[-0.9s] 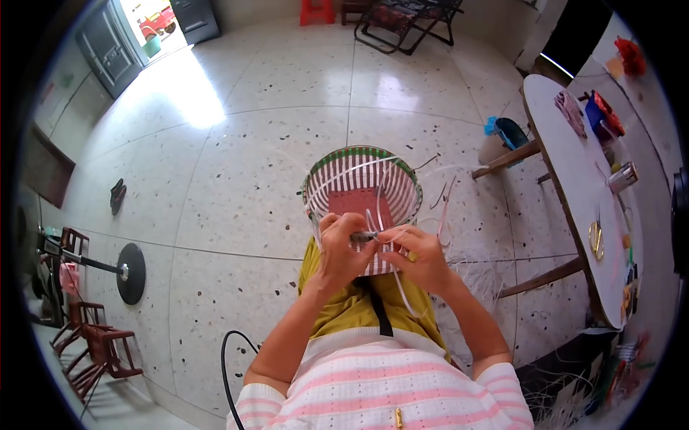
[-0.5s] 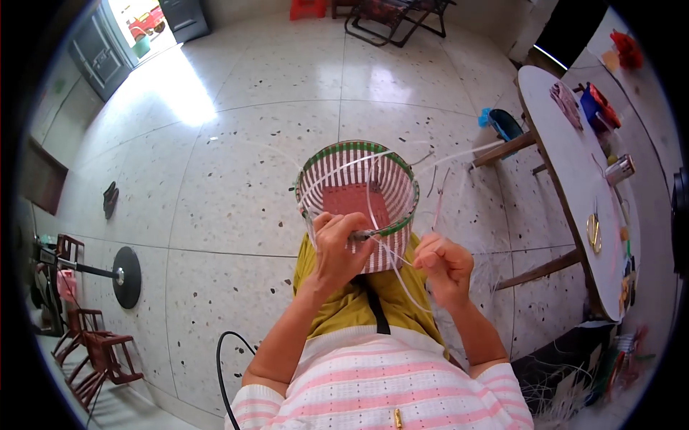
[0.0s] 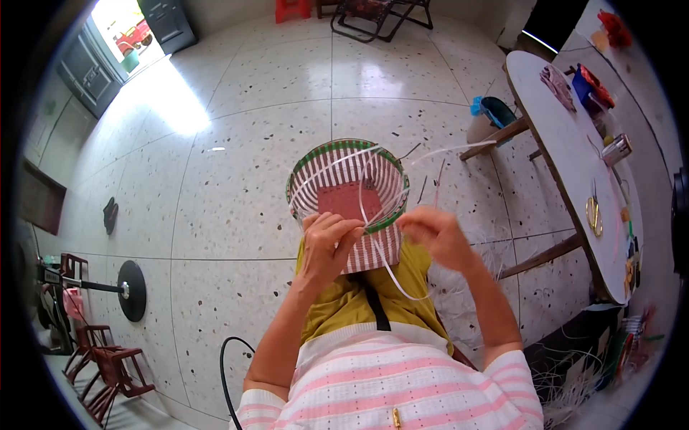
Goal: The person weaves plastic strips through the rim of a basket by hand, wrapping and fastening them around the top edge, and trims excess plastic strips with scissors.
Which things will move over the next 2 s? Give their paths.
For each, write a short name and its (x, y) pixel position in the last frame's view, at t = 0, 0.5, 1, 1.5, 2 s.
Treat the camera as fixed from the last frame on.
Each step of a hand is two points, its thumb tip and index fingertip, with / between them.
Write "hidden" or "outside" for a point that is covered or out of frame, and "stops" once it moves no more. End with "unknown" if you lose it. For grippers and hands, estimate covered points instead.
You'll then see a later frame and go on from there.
long white plastic strip: (404, 290) (474, 263) (419, 245) (453, 241) (427, 221)
left hand: (360, 232)/(358, 227) (353, 234)/(348, 234) (355, 241)/(350, 228) (358, 246)/(357, 228) (358, 256)/(352, 244)
right hand: (407, 230)/(401, 226) (612, 255)/(599, 258) (408, 222)/(389, 223) (361, 169)/(353, 182) (355, 220)/(356, 223)

